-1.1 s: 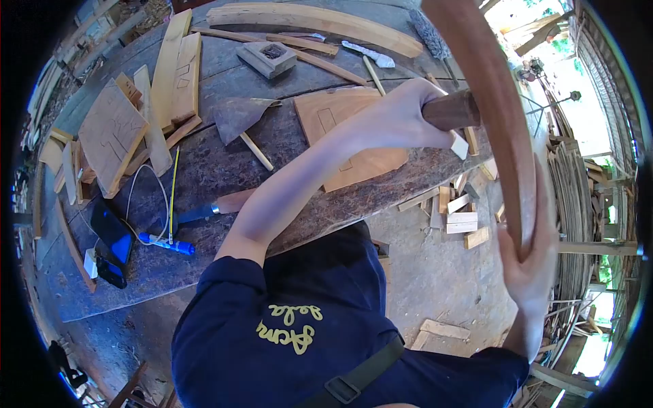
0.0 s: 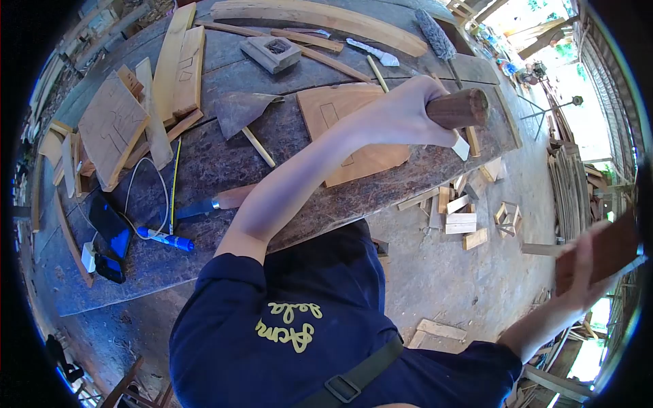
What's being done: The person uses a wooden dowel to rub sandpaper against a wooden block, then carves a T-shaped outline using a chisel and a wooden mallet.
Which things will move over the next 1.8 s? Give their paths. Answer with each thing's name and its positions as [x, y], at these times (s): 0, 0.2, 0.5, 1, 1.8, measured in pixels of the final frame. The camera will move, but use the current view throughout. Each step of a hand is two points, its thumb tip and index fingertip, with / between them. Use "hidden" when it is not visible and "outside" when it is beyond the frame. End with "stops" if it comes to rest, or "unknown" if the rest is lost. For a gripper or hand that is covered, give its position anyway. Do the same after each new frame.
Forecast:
wide chisel with dark wooden handle: [453, 112] [453, 117] [448, 102] [448, 100] [449, 105]
long curved reddish-brown wooden piece: [604, 251] [504, 118] [605, 255] [600, 223] [529, 93]
left hand: [455, 147]/[443, 115] [453, 149]/[442, 114] [450, 140]/[442, 121] [450, 131]/[439, 117] [448, 135]/[437, 127]
right hand: [578, 240]/[598, 216] [523, 238]/[545, 183] [568, 235]/[572, 220] [558, 217]/[590, 187] [496, 182]/[529, 152]

